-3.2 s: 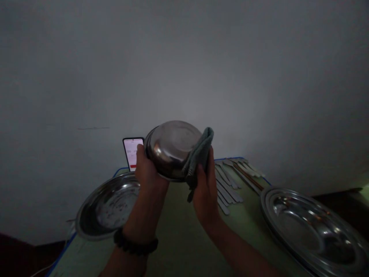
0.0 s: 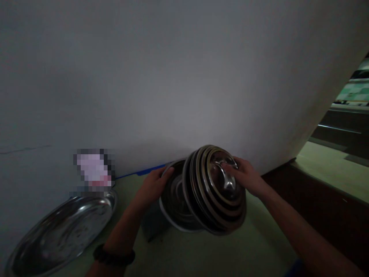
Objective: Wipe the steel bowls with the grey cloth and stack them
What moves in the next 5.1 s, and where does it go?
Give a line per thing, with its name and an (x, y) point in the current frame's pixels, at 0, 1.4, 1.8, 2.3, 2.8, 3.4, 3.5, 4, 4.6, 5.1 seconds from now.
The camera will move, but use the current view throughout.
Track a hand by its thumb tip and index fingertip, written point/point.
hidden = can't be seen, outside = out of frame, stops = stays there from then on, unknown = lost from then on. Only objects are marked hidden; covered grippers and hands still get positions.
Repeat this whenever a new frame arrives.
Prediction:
steel bowl: (179, 198) (254, 227) hidden hidden hidden hidden hidden hidden hidden hidden
grey cloth: (153, 224) (153, 224) (153, 224) (161, 213) (161, 215) (158, 219) (169, 226) (164, 167) (142, 207) (150, 211)
stack of steel bowls: (215, 189) (249, 202) (241, 201) stops
steel bowl: (62, 233) (62, 233) (62, 233) (73, 229) (70, 236) (52, 227) (69, 217) (148, 216) (157, 207) (166, 203)
left hand: (176, 167)/(180, 172) (228, 193)/(220, 181) (193, 198)/(194, 185) (94, 237)/(96, 245) (98, 246)/(72, 260) (60, 242)/(42, 251) (88, 246)/(72, 253) (156, 246)/(153, 244) (128, 228)/(124, 229) (141, 220)/(138, 198)
right hand: (222, 164)/(220, 165) (237, 174)/(242, 175) (199, 176)/(196, 169) (137, 215)/(141, 215) (139, 216)/(141, 215) (154, 211)/(151, 193) (161, 210)/(158, 201) (165, 158)/(172, 158) (148, 208)/(146, 203) (146, 201)/(143, 201)

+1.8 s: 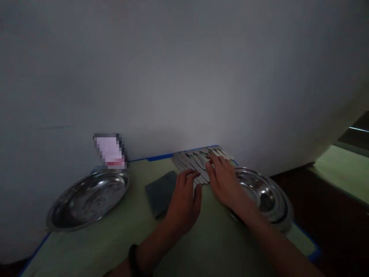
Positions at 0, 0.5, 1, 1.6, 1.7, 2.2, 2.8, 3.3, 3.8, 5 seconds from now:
grey cloth: (161, 194) (168, 196) (167, 198) (165, 200) (174, 208) (174, 153) (151, 188) (158, 192) (162, 154) (164, 200)
steel bowl: (89, 200) (94, 198) (92, 203) (78, 193) (91, 187) (155, 197) (164, 190) (172, 188) (166, 202) hidden
left hand: (199, 186)/(201, 174) (111, 206)/(112, 213) (114, 213)/(94, 221) (86, 204)/(73, 209) (107, 211)/(95, 214) (163, 222)/(160, 219) (139, 204)/(135, 204) (150, 198)/(148, 180) (143, 196)/(153, 194) unknown
right hand: (207, 166)/(204, 159) (147, 194)/(150, 195) (148, 195)/(150, 195) (161, 193)/(159, 177) (167, 193)/(166, 185) (175, 145)/(181, 146) (157, 189)/(155, 185) (155, 183)/(152, 183) (149, 169)/(151, 168) (157, 225)/(160, 205)

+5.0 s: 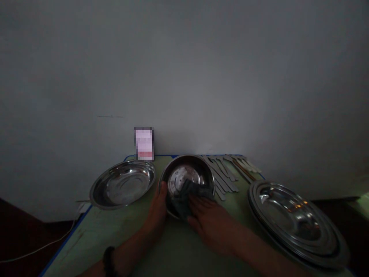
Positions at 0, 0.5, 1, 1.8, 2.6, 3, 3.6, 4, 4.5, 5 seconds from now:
grey cloth: (191, 197) (188, 172) (178, 188) (189, 180) (194, 180) (195, 180) (195, 180) (192, 178) (187, 180) (195, 173)
steel bowl: hidden (193, 178) (191, 178) (189, 177) (189, 176) (189, 176) (189, 177) (189, 177) (183, 174) (182, 176)
right hand: (187, 218)/(186, 200) (189, 173)/(188, 163) (177, 196)/(173, 193) (186, 187)/(184, 180) (187, 188)/(184, 174) (188, 188)/(182, 174) (187, 189)/(182, 173) (183, 189)/(187, 170) (188, 190)/(190, 172) (204, 178)/(197, 176)

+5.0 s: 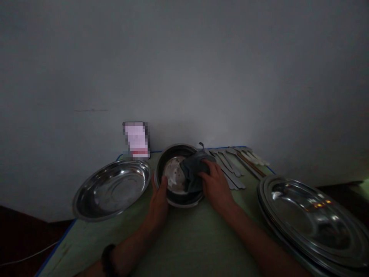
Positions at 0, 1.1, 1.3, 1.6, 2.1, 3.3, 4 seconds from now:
grey cloth: (195, 170) (199, 178) (209, 169) (227, 161) (212, 165) (210, 168) (207, 171)
steel bowl: (180, 175) (179, 175) (187, 167) (192, 176) (189, 170) stops
left hand: (163, 173)/(158, 170) (168, 186)/(161, 171) (178, 189)/(167, 171) (183, 186)/(180, 185) (187, 186)/(191, 204) (185, 186)/(185, 186) (186, 192)/(188, 203)
right hand: (206, 176)/(198, 174) (198, 173)/(199, 167) (209, 165)/(211, 161) (221, 162)/(223, 160) (213, 162)/(215, 160) (212, 166)/(212, 161) (208, 169)/(208, 167)

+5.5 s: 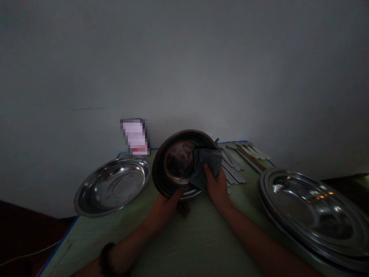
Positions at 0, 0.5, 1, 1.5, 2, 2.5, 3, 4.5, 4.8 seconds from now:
steel bowl: (186, 164) (186, 164) (186, 164) (186, 165) (186, 165) (186, 165) (188, 164) (175, 155) (185, 162)
left hand: (185, 187)/(187, 204) (187, 188)/(186, 201) (189, 190)/(188, 210) (188, 191)/(187, 209) (189, 191)/(187, 209) (187, 192)/(188, 210) (190, 192)/(186, 209) (179, 179)/(179, 177) (186, 186)/(185, 195)

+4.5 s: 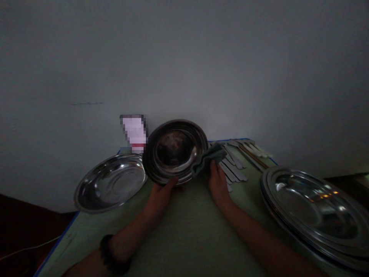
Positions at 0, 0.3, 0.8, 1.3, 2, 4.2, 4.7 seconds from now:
grey cloth: (209, 158) (205, 166) (207, 168) (205, 169) (204, 169) (208, 166) (205, 129)
steel bowl: (175, 152) (185, 159) (188, 164) (189, 166) (187, 165) (197, 156) (180, 156)
left hand: (179, 177)/(179, 174) (186, 183)/(185, 192) (191, 191)/(188, 208) (192, 193)/(187, 210) (190, 192)/(184, 210) (158, 130)/(171, 139) (164, 155)/(178, 130)
right hand: (211, 159)/(204, 160) (199, 163)/(203, 159) (204, 162)/(201, 163) (200, 163)/(201, 165) (199, 164)/(199, 165) (204, 160)/(204, 160) (200, 128)/(207, 128)

